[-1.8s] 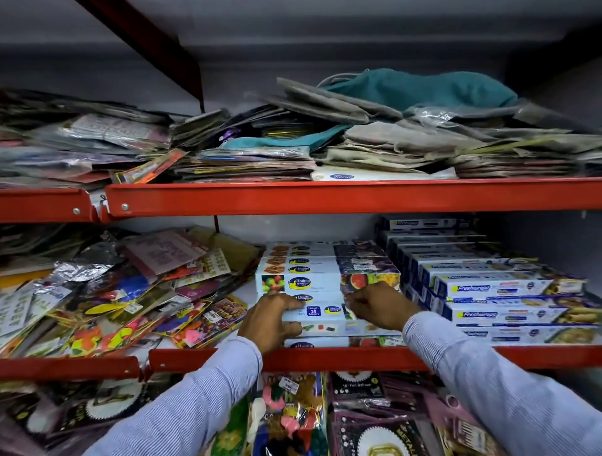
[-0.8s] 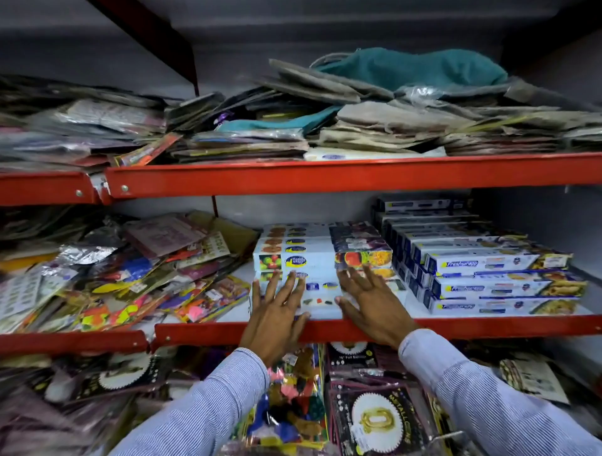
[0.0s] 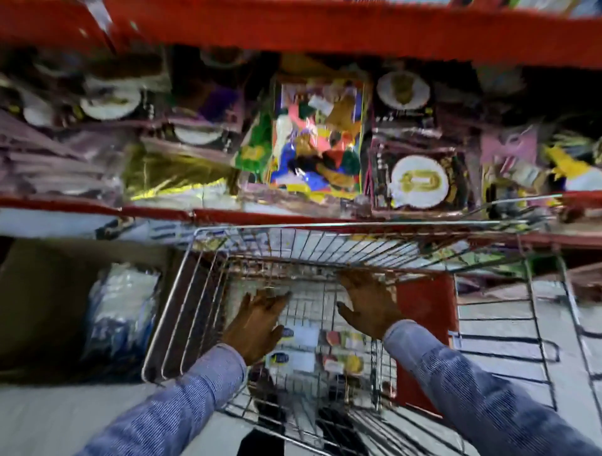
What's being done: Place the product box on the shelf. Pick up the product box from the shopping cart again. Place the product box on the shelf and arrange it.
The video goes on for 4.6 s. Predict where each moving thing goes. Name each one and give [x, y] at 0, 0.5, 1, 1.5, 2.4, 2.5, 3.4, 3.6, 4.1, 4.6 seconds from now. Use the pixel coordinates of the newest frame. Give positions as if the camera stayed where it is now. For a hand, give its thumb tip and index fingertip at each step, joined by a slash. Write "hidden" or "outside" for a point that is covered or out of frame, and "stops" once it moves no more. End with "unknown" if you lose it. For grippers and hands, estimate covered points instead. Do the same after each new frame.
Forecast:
light blue food wrap box: [313, 338] [305, 339] [313, 302] [313, 212] outside outside outside outside outside outside
light blue food wrap box: [309, 362] [297, 359] [306, 363] [309, 306] outside outside outside outside outside outside
left hand: [281, 323]/[287, 289] [270, 357]/[274, 355] [299, 354]/[288, 359] [290, 334]/[300, 299] outside outside outside outside outside outside
right hand: [337, 302]/[337, 269] [315, 351]/[309, 330] [320, 317]/[318, 290] [326, 232]/[319, 194] outside outside outside outside outside outside

